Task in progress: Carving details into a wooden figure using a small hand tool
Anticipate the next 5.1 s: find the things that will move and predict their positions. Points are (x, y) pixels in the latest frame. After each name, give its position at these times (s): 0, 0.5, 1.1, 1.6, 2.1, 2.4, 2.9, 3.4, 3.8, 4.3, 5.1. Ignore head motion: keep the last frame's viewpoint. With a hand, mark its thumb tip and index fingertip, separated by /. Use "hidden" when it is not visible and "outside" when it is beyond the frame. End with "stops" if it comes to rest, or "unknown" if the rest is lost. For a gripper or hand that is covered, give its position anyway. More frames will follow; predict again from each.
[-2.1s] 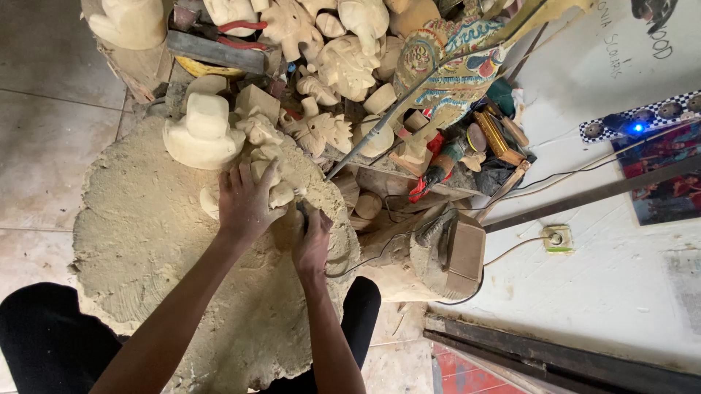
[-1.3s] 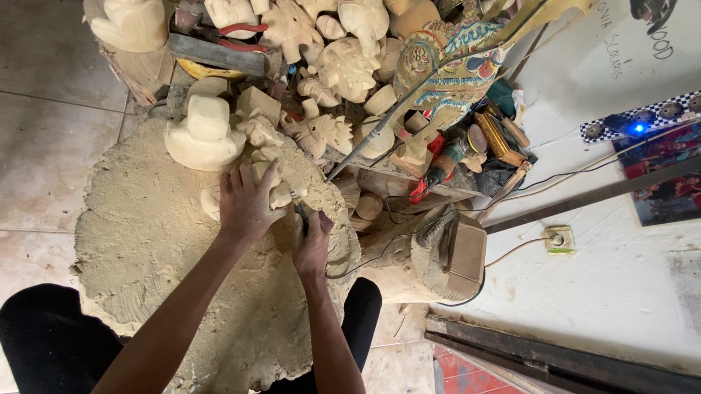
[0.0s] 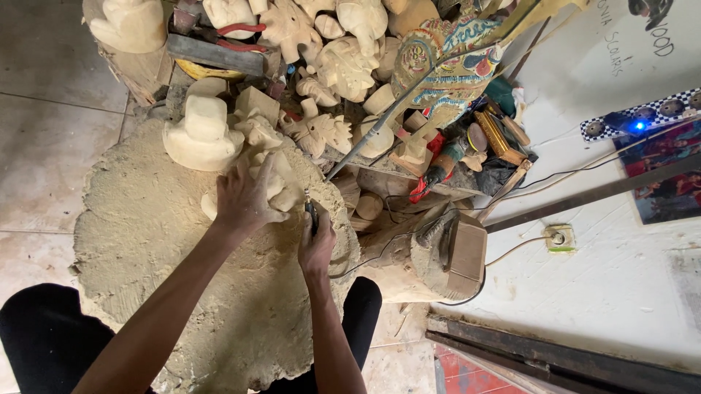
small black corded rotary tool: (313, 219) (308, 219) (303, 220) (303, 220) (301, 223) (299, 225) (310, 219) (305, 220) (300, 223) stops
left hand: (287, 218)/(273, 151) (281, 204)/(269, 149) (279, 202)/(266, 151) (279, 202)/(267, 149) (277, 203)/(267, 148) (273, 205)/(266, 150) (280, 206)/(267, 152) (278, 205)/(266, 152) (273, 207)/(267, 151) (271, 205)/(267, 150) (266, 205)/(266, 151)
right hand: (304, 214)/(309, 204) (298, 215)/(301, 205) (293, 218)/(295, 211) (292, 216)/(293, 211) (291, 221)/(291, 217) (289, 223)/(291, 216) (301, 212)/(302, 208) (296, 216)/(298, 210) (288, 220)/(290, 216) (285, 222)/(285, 217) (285, 223)/(285, 220)

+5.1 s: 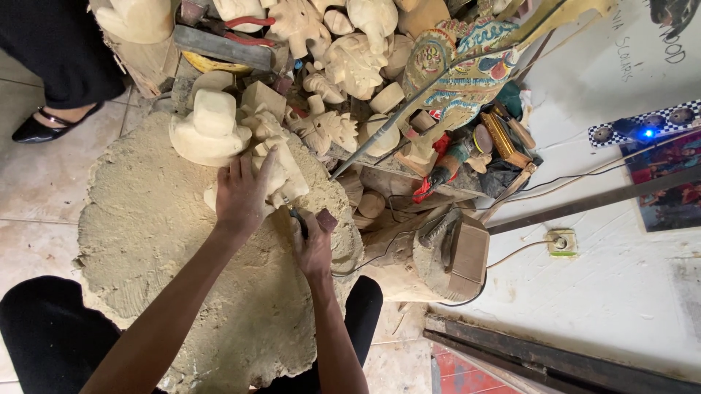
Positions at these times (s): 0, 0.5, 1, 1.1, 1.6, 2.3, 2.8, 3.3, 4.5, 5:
small black corded rotary tool: (302, 224) (305, 220) (317, 216) (313, 215) (305, 221) (307, 219) (306, 217) (307, 219) (311, 217) (319, 214)
left hand: (271, 201)/(272, 148) (268, 203)/(272, 149) (267, 206)/(273, 152) (267, 203)/(272, 153) (268, 207)/(273, 152) (280, 207)/(273, 150) (274, 207)/(269, 145) stops
right hand: (290, 221)/(290, 218) (293, 219)/(296, 213) (307, 209)/(308, 204) (305, 211)/(306, 205) (292, 218)/(294, 212) (296, 215)/(299, 209) (295, 215)/(296, 207) (299, 217)/(300, 210) (303, 211)/(305, 205) (308, 208)/(314, 205)

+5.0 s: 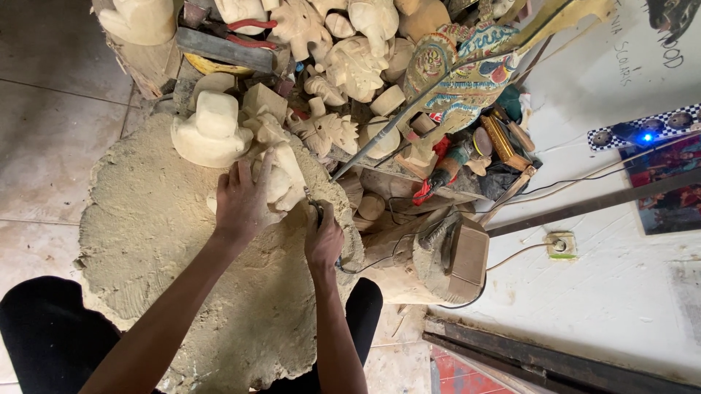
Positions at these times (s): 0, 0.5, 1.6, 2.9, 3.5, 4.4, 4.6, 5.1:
right hand: (308, 210)/(314, 207) (304, 210)/(311, 207) (299, 216)/(304, 212) (307, 210)/(313, 208) (306, 210)/(313, 208) (296, 217)/(307, 214) (295, 217)/(305, 215) (319, 215)/(322, 209)

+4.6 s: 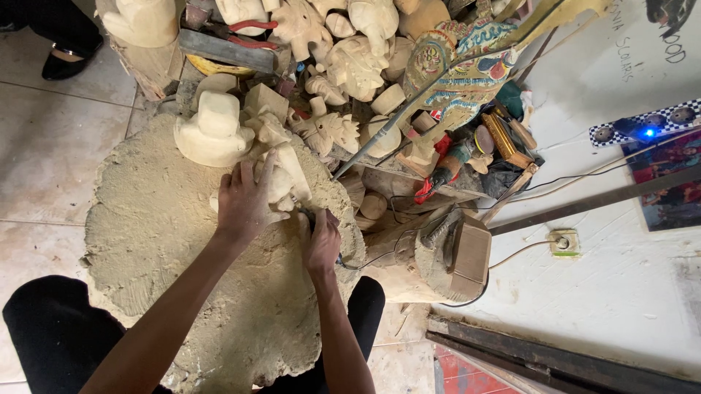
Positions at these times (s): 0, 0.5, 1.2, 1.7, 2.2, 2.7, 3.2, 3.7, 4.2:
small black corded rotary tool: (311, 221) (329, 218) (325, 215) (332, 208) (330, 206) (314, 216) (309, 221) stops
left hand: (282, 218)/(274, 150) (276, 217)/(270, 150) (257, 211)/(264, 152) (256, 209)/(266, 152) (259, 210)/(267, 152) (282, 214)/(270, 150) (282, 210)/(270, 149) (279, 203)/(264, 147) (279, 203)/(264, 147)
right hand: (296, 215)/(306, 213) (320, 213)/(323, 208) (315, 220)/(325, 221) (319, 225)/(335, 210) (315, 221)/(331, 200) (310, 223)/(313, 211) (299, 220)/(304, 212) stops

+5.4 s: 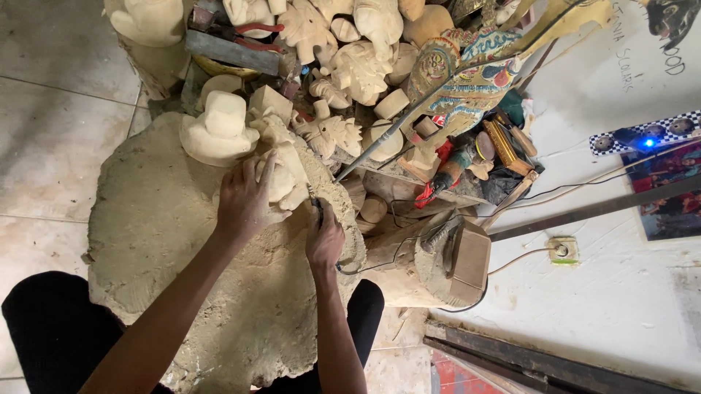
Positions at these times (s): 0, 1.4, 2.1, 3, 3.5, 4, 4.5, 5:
small black corded rotary tool: (319, 216) (308, 219) (303, 216) (306, 215) (305, 218) (305, 217) (309, 217) (304, 221)
left hand: (283, 215)/(274, 152) (276, 212)/(264, 164) (291, 228)/(271, 164) (289, 222)/(286, 162) stops
right hand: (313, 210)/(315, 203) (301, 216)/(306, 211) (294, 216)/(299, 206) (297, 214)/(301, 207) (295, 215)/(297, 205) (298, 215)/(300, 205) (302, 212)/(304, 204) (294, 216)/(297, 209)

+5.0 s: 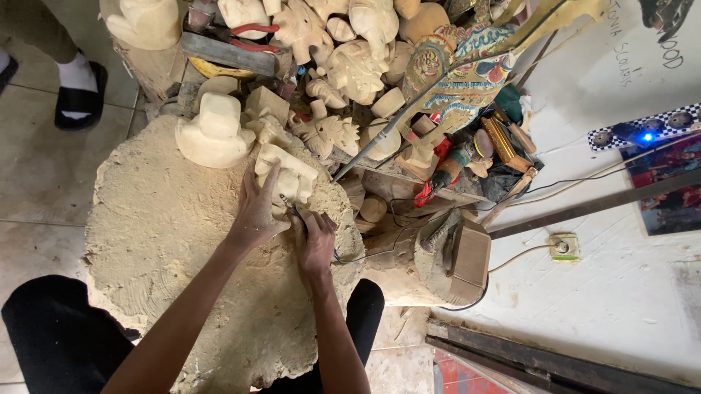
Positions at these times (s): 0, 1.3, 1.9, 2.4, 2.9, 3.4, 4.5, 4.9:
left hand: (290, 224)/(279, 162) (286, 231)/(275, 164) (276, 224)/(277, 163) (278, 223)/(270, 168) (280, 221)/(274, 169) (282, 215)/(264, 168) (281, 214)/(279, 165) (281, 212)/(272, 164)

